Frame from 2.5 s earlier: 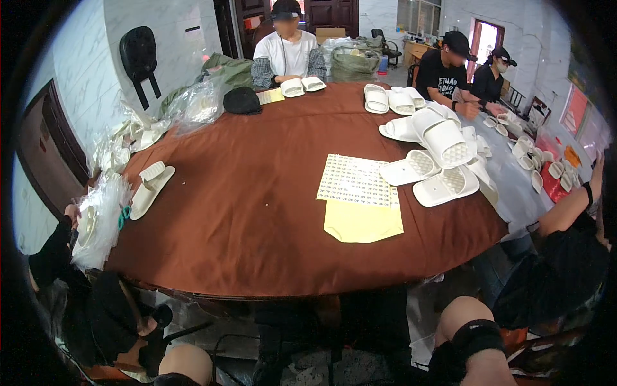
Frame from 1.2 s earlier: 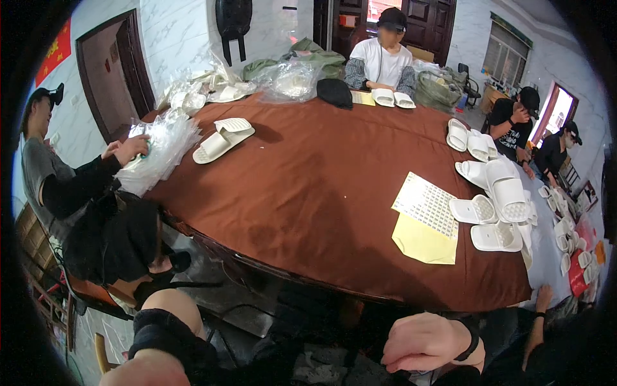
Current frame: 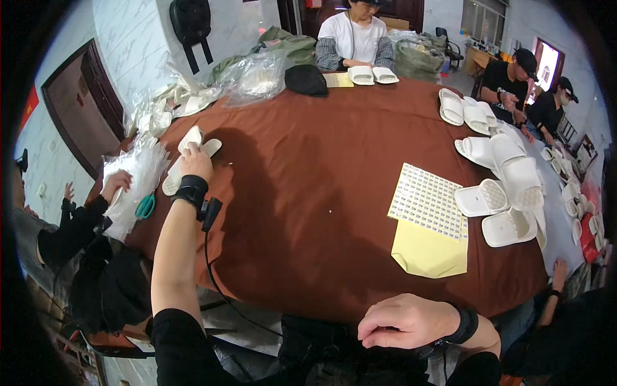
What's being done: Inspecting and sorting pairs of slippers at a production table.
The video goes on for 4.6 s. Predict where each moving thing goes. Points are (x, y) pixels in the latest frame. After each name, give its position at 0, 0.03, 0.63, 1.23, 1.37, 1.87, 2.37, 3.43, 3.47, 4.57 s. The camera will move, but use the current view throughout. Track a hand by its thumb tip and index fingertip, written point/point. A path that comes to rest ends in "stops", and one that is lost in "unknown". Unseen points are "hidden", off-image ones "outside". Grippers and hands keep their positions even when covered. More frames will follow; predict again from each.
white slide slipper: (191, 141) (191, 139) (203, 124) (265, 208) (270, 219) (288, 244) (304, 254) (311, 248) stops
white slide slipper: (181, 172) (181, 172) (272, 166) (310, 268) (311, 267) (328, 273) (346, 270) (366, 258) stops
left hand: (203, 158)/(200, 148) (201, 156)/(199, 144) (162, 147)/(161, 132) (223, 244)/(219, 224) (229, 253)/(225, 233) (268, 293)/(269, 272) (290, 312)/(295, 291) (349, 319)/(360, 306) (352, 320)/(362, 306) (355, 319)/(364, 306)
right hand: (367, 344)/(362, 339) (367, 343)/(362, 338) (375, 342)/(371, 337) (382, 306)/(383, 293) (367, 315)/(364, 296) (360, 294)/(359, 262) (344, 342)/(346, 321) (390, 300)/(389, 291) (390, 300)/(388, 290) (387, 296)/(384, 289)

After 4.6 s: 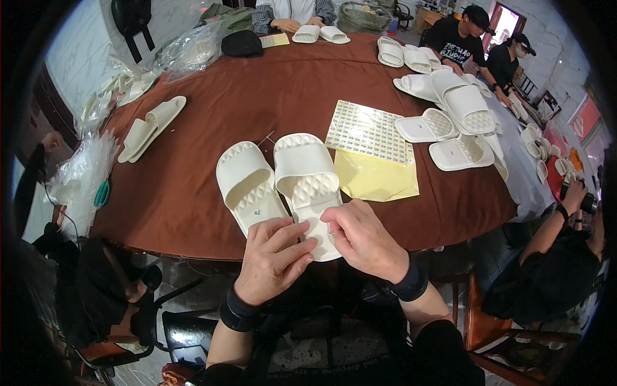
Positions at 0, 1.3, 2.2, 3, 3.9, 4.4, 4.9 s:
right hand: (335, 228)/(329, 218) (338, 222)/(330, 212) (332, 210)/(326, 202) (333, 209)/(331, 200) (345, 217)/(334, 212) (341, 231)/(332, 225) (345, 247)/(338, 238)

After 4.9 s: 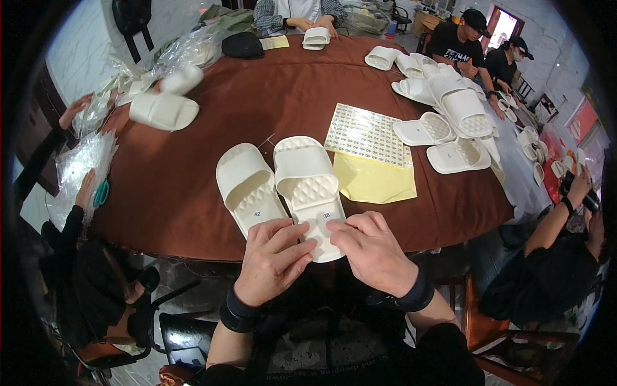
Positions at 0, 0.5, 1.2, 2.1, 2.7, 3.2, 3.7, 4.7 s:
white slide slipper: (249, 190) (249, 190) (249, 190) (257, 198) (258, 199) (261, 215) stops
white slide slipper: (308, 197) (310, 196) (312, 195) (311, 196) (312, 199) (318, 204) (323, 220) (316, 214)
left hand: (304, 259)/(312, 244) (305, 257)/(313, 242) (305, 252)/(310, 240) (236, 199)/(223, 173) (232, 198)/(236, 172) (237, 198)/(240, 171) (246, 204)/(244, 172) (244, 205)/(240, 175)
right hand: (344, 248)/(338, 239) (343, 241)/(335, 233) (336, 234)/(330, 225) (337, 233)/(330, 222) (324, 258)/(323, 233) (331, 263)/(327, 239) (341, 284)/(335, 260) (327, 280)/(323, 253)

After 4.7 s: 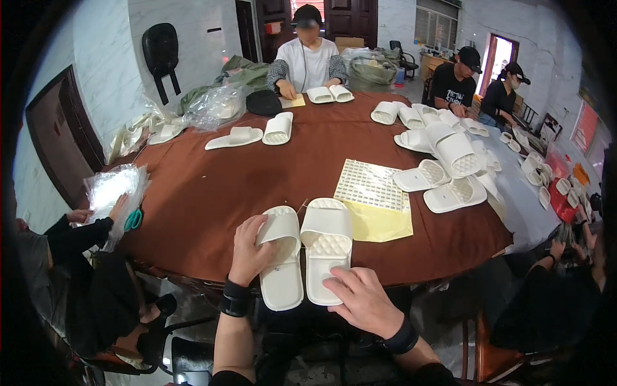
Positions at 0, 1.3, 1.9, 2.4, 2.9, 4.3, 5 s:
white slide slipper: (280, 257) (262, 252) (276, 258) (280, 259) (280, 259) (320, 229) (458, 199)
white slide slipper: (327, 250) (345, 244) (339, 247) (332, 246) (332, 247) (421, 178) (502, 156)
left hand: (267, 243)/(265, 218) (250, 238)/(253, 215) (263, 242)/(263, 219) (267, 241)/(266, 218) (266, 242)/(265, 219) (271, 241)/(264, 217) (276, 240)/(270, 224)
right hand: (335, 306)/(331, 282) (313, 302)/(323, 287) (337, 301)/(344, 284) (330, 294)/(338, 282) (328, 311)/(332, 288) (422, 228)/(416, 201) (525, 215)/(529, 196)

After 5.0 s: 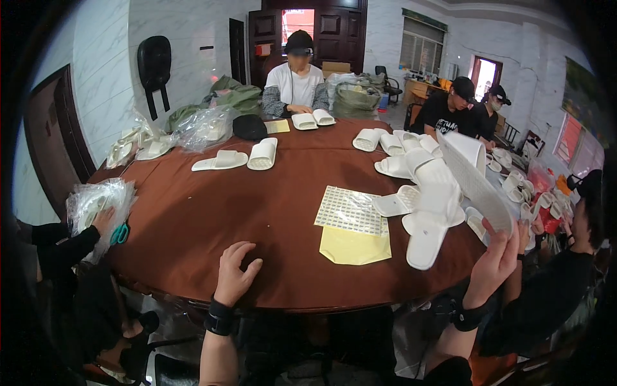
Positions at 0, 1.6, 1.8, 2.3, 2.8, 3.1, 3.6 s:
white slide slipper: (430, 222) (434, 207) stops
white slide slipper: (473, 179) hidden (453, 236) (454, 238) (448, 241) stops

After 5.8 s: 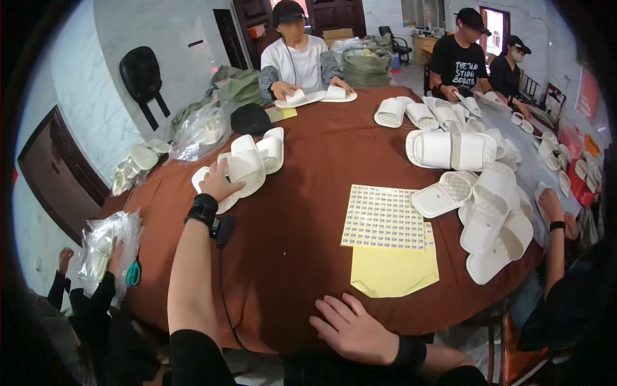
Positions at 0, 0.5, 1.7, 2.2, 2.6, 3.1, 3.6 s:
white slide slipper: (214, 186) (224, 182) (248, 231) (277, 309) (287, 313) stops
white slide slipper: (245, 167) (252, 173) (294, 280) (326, 362) (325, 365) (328, 338) (317, 361)
left hand: (245, 185)/(227, 158) (243, 176)/(230, 170) (243, 245)/(259, 230) (260, 298)/(282, 289) (241, 332)/(246, 323) (291, 333)/(288, 327) (303, 339)/(303, 333)
right hand: (330, 334)/(317, 315) (328, 334)/(317, 316) (331, 336)/(319, 311) (354, 310)/(350, 282) (363, 310)/(355, 295) (339, 313)/(324, 306) (354, 303)/(342, 298)

